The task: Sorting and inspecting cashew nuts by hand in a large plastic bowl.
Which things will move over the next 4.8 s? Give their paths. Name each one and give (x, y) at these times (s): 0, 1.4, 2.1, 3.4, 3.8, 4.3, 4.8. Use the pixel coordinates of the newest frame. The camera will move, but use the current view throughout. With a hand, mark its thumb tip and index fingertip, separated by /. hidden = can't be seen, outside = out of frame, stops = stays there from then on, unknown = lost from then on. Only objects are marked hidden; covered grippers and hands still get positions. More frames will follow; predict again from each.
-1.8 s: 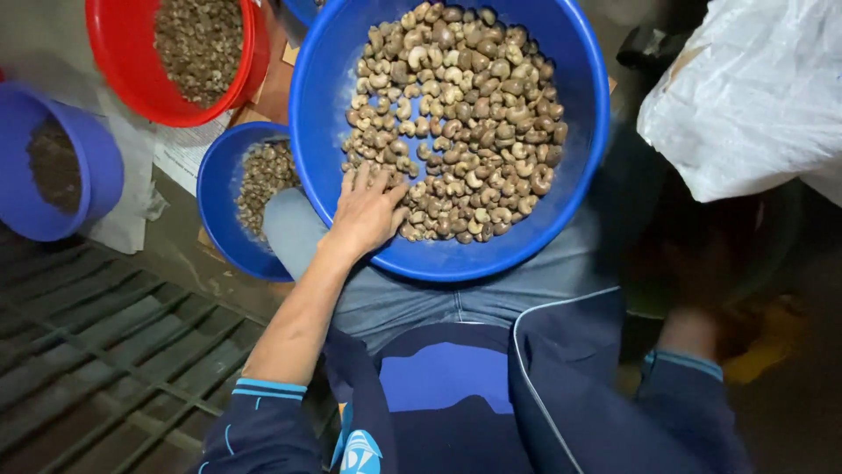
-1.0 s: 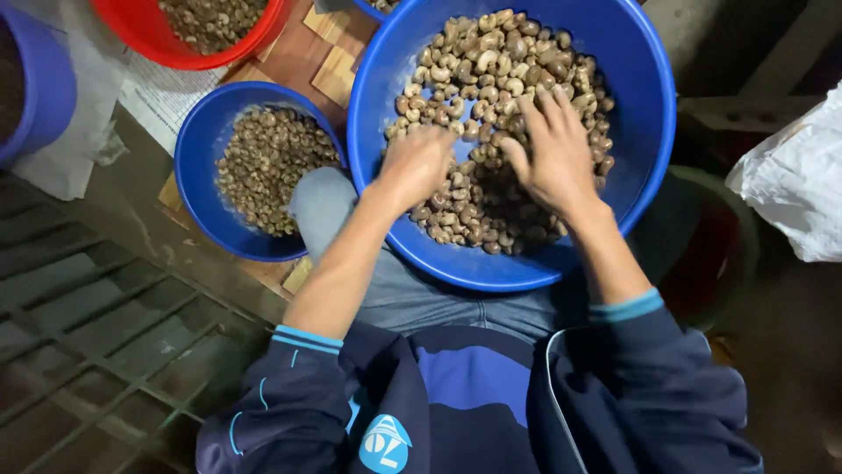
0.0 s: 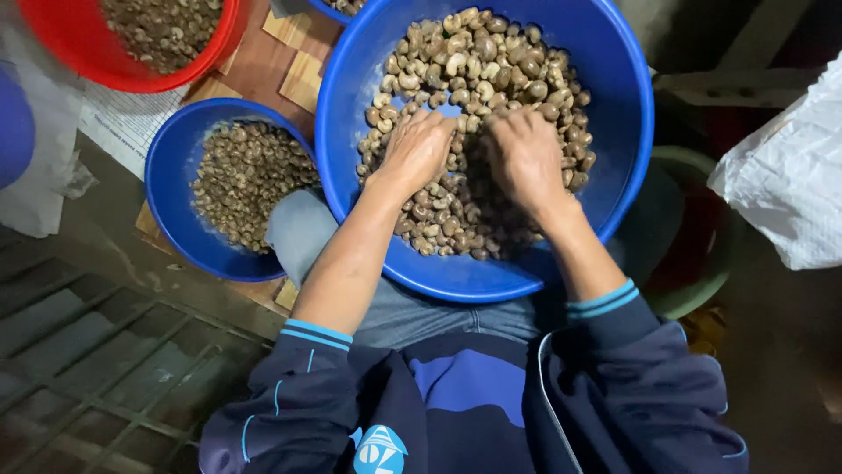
handful of cashew nuts: hidden hidden (349, 91) hidden hidden (436, 74) (411, 87)
left hand: (445, 134)/(451, 129) (444, 110)/(437, 75) (339, 83)/(356, 71) (445, 80)/(437, 74) (449, 58)/(432, 65) (417, 40)/(451, 41) (456, 51)/(436, 57)
right hand: (481, 143)/(486, 123) (531, 94)/(520, 77) (461, 128)/(421, 95) (478, 171)/(459, 141) (477, 170)/(465, 145) (476, 173)/(468, 154) (473, 176)/(465, 160)

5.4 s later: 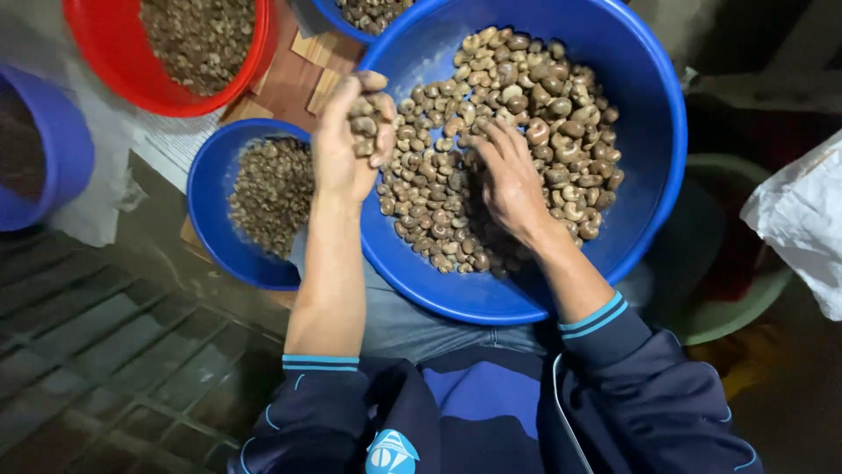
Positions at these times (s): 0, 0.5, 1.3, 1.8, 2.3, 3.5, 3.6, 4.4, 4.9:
handful of cashew nuts: (364, 125) (352, 127) hidden hidden hidden (401, 140) (403, 140) hidden hidden
left hand: (352, 84)/(377, 84) (352, 89)/(359, 72) (413, 126)/(402, 98) (416, 126)/(407, 114) (408, 130)/(408, 113) (411, 96)/(417, 108) (418, 99)/(421, 116) (443, 128)/(437, 118) (452, 125)/(446, 122)
right hand: (496, 168)/(469, 135) (394, 185)/(374, 152) (454, 208)/(435, 171) (519, 173)/(499, 137) (451, 172)/(448, 151) (436, 168)/(438, 158) (444, 155)/(447, 142) (503, 151)/(509, 120) (512, 142)/(521, 96)

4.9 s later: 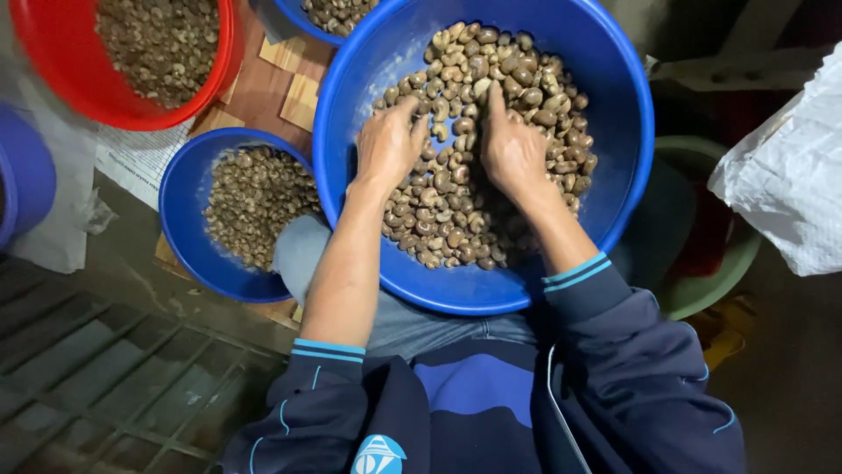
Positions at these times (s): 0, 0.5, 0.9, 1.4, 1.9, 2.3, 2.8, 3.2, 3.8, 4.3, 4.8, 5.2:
handful of cashew nuts: hidden hidden hidden hidden hidden hidden hidden hidden hidden hidden (573, 87) (535, 102)
left hand: (426, 120)/(419, 117) (439, 115)/(438, 107) (437, 134)/(450, 114) (418, 97)/(414, 77) (415, 94)/(409, 80) (418, 100)/(417, 85) (423, 99)/(423, 89) (426, 109)/(423, 95) (433, 111)/(427, 93) (435, 113)/(432, 101) (444, 98)/(453, 64) (411, 95)/(405, 71)
right hand: (487, 133)/(491, 87) (456, 165)/(454, 159) (516, 100)/(516, 77) (465, 143)/(449, 109) (431, 126)/(420, 97) (513, 65)/(509, 43) (522, 64)/(525, 64) (546, 60)/(538, 80) (506, 68)/(509, 69) (500, 63)/(502, 54) (621, 49)/(579, 60) (531, 59)/(528, 79)

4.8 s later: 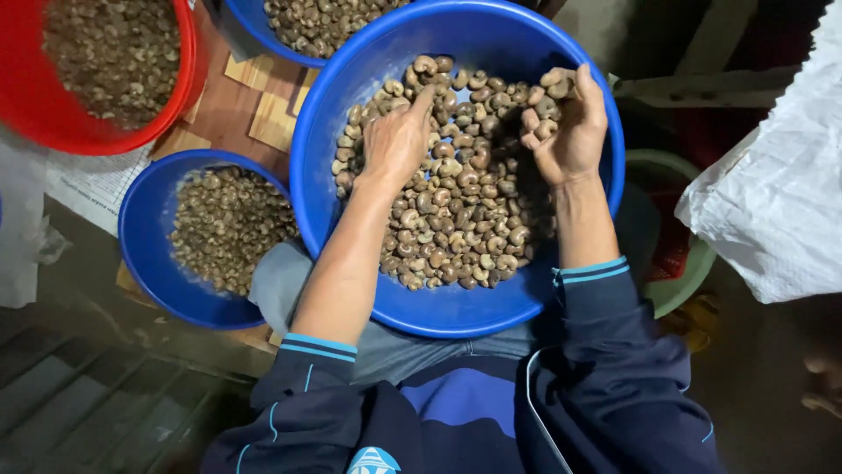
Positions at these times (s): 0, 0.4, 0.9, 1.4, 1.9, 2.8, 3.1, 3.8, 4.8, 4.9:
handful of cashew nuts: (547, 105) (512, 119) hidden hidden hidden (556, 214) (686, 259) (635, 268) hidden hidden
left hand: (424, 114)/(432, 82) (391, 112)/(385, 89) (394, 106)/(394, 69) (407, 96)/(401, 65) (403, 107)/(403, 93) (489, 158)/(490, 148) (562, 172)/(556, 127) (420, 165)/(404, 120) (409, 163)/(399, 147) (411, 163)/(401, 148)
right hand: (591, 70)/(552, 79) (507, 78)/(505, 97) (429, 187)/(415, 156) (483, 182)/(475, 173) (479, 177)/(478, 173) (582, 175)/(541, 186) (734, 231)/(715, 213) (620, 271)/(649, 263) (486, 179)/(505, 141) (450, 190)/(476, 147)

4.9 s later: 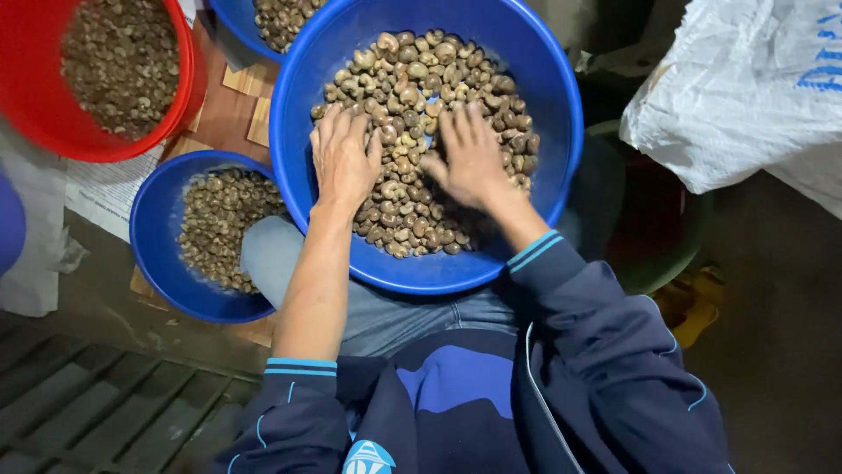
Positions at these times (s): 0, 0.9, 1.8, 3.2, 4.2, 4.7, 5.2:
left hand: (379, 132)/(367, 119) (380, 133)/(373, 112) (443, 104)/(460, 69) (454, 96)/(453, 68) (491, 93)/(489, 78) (370, 88)/(378, 83) (376, 89)/(382, 79)
right hand: (419, 155)/(443, 113) (458, 116)/(459, 97) (466, 158)/(473, 135) (568, 84)/(577, 66) (552, 93)/(552, 81) (537, 95)/(521, 91) (465, 70)/(471, 54)

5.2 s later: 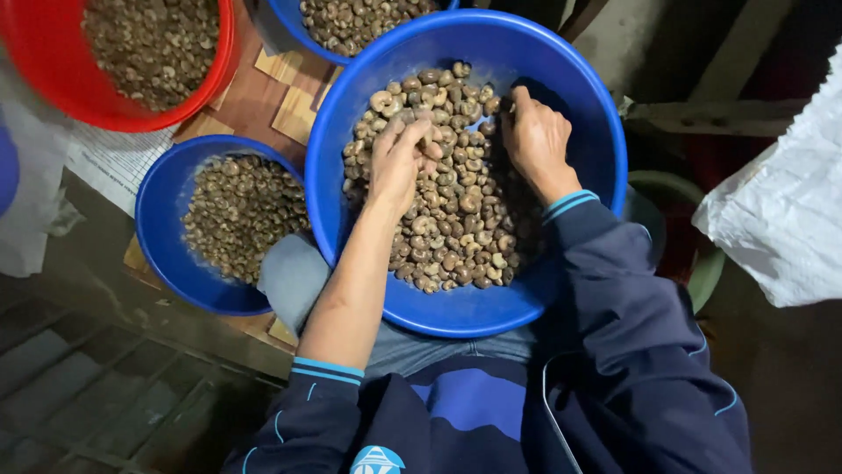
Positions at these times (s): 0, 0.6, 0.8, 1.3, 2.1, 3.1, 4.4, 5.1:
handful of cashew nuts: hidden (508, 104) (526, 99) hidden hidden hidden (579, 161) (669, 191)
left hand: (425, 126)/(432, 115) (432, 134)/(436, 120) (429, 133)/(434, 118) (433, 124)/(436, 123) (453, 154)/(449, 156) (457, 146)/(457, 139) (471, 159)/(477, 146) (536, 147)/(544, 128)
right hand: (510, 115)/(520, 101) (497, 104)/(505, 96) (541, 89)/(520, 74) (454, 144)/(467, 135) (500, 195)/(502, 191) (491, 180)/(498, 171) (580, 137)/(571, 128) (707, 164)/(667, 180)

